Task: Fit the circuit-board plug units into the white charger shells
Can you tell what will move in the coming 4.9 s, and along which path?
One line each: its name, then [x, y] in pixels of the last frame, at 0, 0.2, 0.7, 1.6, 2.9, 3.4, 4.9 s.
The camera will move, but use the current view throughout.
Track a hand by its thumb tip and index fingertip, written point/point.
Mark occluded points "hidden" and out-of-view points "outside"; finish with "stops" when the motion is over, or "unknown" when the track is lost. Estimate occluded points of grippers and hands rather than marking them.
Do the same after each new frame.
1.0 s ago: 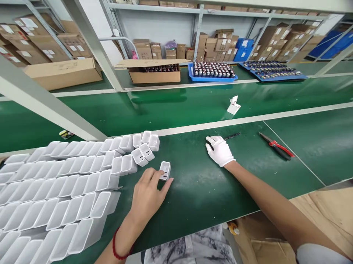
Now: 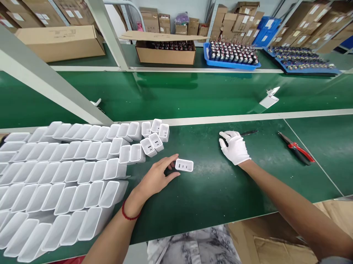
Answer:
white charger shell: [184, 166] [184, 166] [181, 163] [187, 172] [187, 163] [188, 167] [188, 171]
circuit-board plug unit: [96, 103] [96, 103] [96, 103] [96, 103] [210, 156] [190, 159] [189, 164]
left hand: [177, 172]/[179, 156] [180, 170]/[181, 159] [177, 165]/[178, 156] [187, 182]/[184, 167] [188, 169]/[188, 151] [190, 173]/[191, 156] [187, 175]/[192, 158]
right hand: [221, 139]/[220, 133] [221, 139]/[220, 134] [221, 139]/[220, 133] [142, 113]/[137, 101] [211, 168]/[226, 123] [197, 176]/[210, 144] [194, 177]/[191, 159]

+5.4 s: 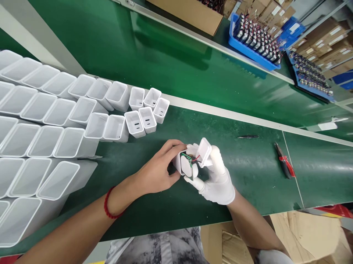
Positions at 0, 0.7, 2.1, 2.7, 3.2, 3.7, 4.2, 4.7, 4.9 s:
white charger shell: [181, 164] [182, 164] [194, 156] [193, 159] [193, 158] [192, 163] [197, 165] [193, 163] [186, 158]
circuit-board plug unit: [193, 161] [195, 162] [184, 162] [194, 165] [194, 169] [193, 154] [194, 157] [197, 154] [187, 143]
left hand: [179, 169]/[189, 150] [179, 170]/[191, 151] [184, 165]/[185, 144] [178, 160]/[181, 138] [179, 163]/[184, 137] [175, 154]/[177, 136] [179, 156]/[179, 137] [182, 156]/[182, 139] [175, 148]/[176, 137]
right hand: [189, 175]/[195, 151] [190, 177]/[198, 151] [187, 172]/[178, 150] [191, 168]/[177, 147] [191, 165]/[179, 145] [191, 158]/[175, 145] [188, 159]/[177, 158] [188, 160]/[177, 153] [198, 158]/[186, 140]

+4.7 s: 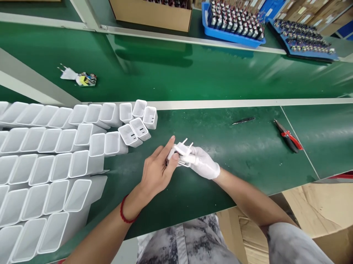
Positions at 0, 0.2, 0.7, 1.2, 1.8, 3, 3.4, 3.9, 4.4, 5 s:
white charger shell: [178, 158] [175, 153] [198, 145] [191, 143] [202, 87] [285, 91] stops
circuit-board plug unit: [183, 150] [174, 141] [190, 125] [195, 122] [205, 75] [294, 80] stops
white charger shell: [140, 129] [140, 129] [140, 129] [140, 129] [142, 130] [178, 151] [181, 158] stops
circuit-board plug unit: [80, 77] [80, 77] [80, 77] [80, 77] [80, 77] [183, 146] [191, 159] [187, 159] [183, 159] [185, 153]
left hand: [175, 154]/[174, 139] [168, 148]/[169, 138] [168, 152]/[173, 140] [162, 150]/[165, 140] [143, 145]/[150, 135] [177, 159]/[176, 141] [183, 166]/[181, 145] stops
right hand: [180, 157]/[172, 153] [188, 153]/[177, 139] [196, 137]/[184, 134] [193, 140]/[186, 133] [197, 83]/[203, 76] [202, 157]/[207, 113] [193, 176]/[209, 122] [189, 175]/[204, 129] [189, 176]/[201, 131] [186, 179]/[199, 130]

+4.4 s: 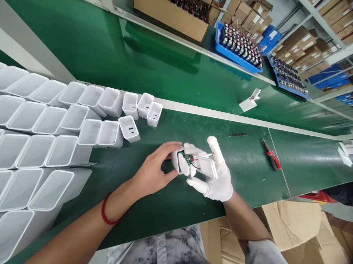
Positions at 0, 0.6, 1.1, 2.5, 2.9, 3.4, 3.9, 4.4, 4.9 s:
white charger shell: [178, 161] [180, 162] [179, 157] [179, 160] [178, 159] [179, 149] [185, 153] [182, 145] [199, 94]
circuit-board plug unit: [193, 163] [187, 156] [187, 151] [187, 150] [185, 147] [198, 134] [170, 135] [158, 131] [193, 64]
left hand: [178, 168]/[182, 149] [179, 168]/[181, 149] [182, 169]/[184, 147] [175, 152]/[179, 144] [174, 151]/[176, 143] [178, 158]/[175, 137] [184, 166]/[186, 156] [180, 159]/[178, 150] [175, 161]/[177, 155]
right hand: [191, 181]/[212, 138] [186, 185]/[208, 136] [182, 161]/[176, 142] [183, 159]/[172, 149] [181, 156]/[171, 152] [186, 155]/[184, 138] [193, 147]/[182, 144] [192, 145]/[185, 136] [199, 94]/[202, 86]

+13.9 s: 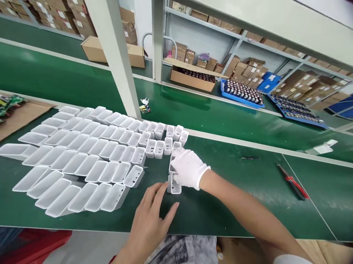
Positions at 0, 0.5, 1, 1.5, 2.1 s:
white charger shell: [175, 184] [163, 176] [208, 177] [208, 178] [208, 184]
circuit-board plug unit: [145, 106] [145, 106] [145, 106] [145, 106] [169, 110]
left hand: [172, 201]/[168, 183] [162, 180]/[162, 167] [210, 183]/[213, 163] [206, 184]/[212, 171] [213, 210]/[216, 185]
right hand: [174, 174]/[178, 166] [201, 186]/[198, 185] [210, 195]/[208, 167] [209, 176]/[205, 174] [178, 119]/[182, 111]

